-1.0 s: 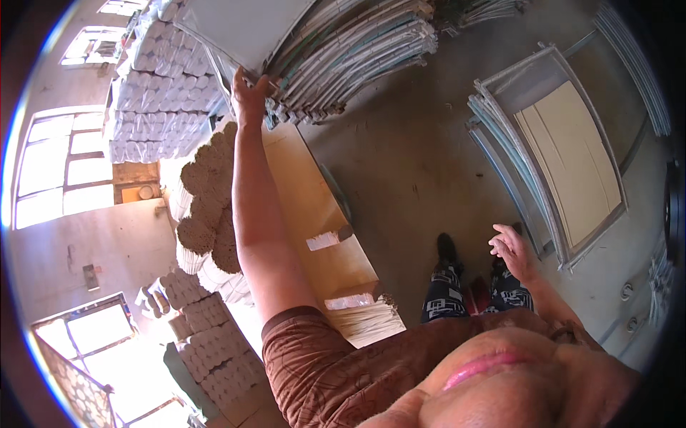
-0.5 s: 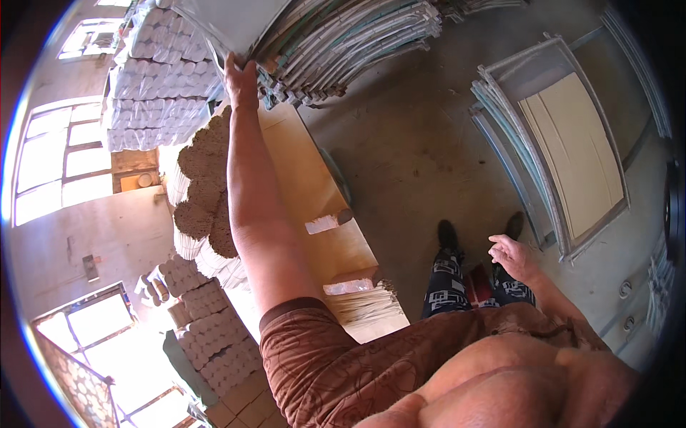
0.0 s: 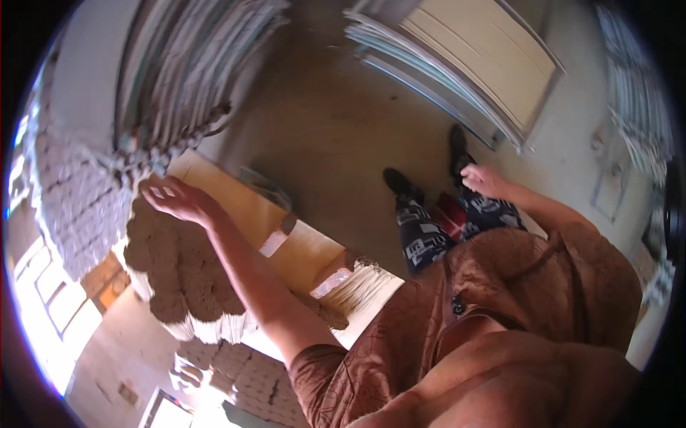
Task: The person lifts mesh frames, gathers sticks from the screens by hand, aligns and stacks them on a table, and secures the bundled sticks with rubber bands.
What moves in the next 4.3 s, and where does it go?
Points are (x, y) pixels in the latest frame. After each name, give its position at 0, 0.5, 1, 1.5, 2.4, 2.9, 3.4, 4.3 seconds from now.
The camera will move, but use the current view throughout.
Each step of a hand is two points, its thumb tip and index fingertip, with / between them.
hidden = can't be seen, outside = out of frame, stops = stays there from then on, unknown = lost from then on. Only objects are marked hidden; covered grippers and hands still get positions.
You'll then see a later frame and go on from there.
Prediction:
blue stool with red patterned cushion: (449, 215) (449, 215) (449, 215) (442, 213) (452, 232) (449, 223) (442, 212) (439, 196)
left hand: (169, 184)/(155, 190) (406, 259)/(403, 260) (431, 304)/(442, 285) (443, 274)/(445, 267) (441, 196)/(445, 192) (437, 195)/(441, 189) (433, 194)/(437, 188) (405, 197)/(402, 190)
right hand: (463, 185)/(462, 176) (498, 221)/(502, 216) (504, 243)/(505, 244) (439, 194)/(440, 193) (455, 237)/(456, 238) (450, 227)/(454, 227) (450, 197)/(454, 198) (406, 158)/(400, 152)

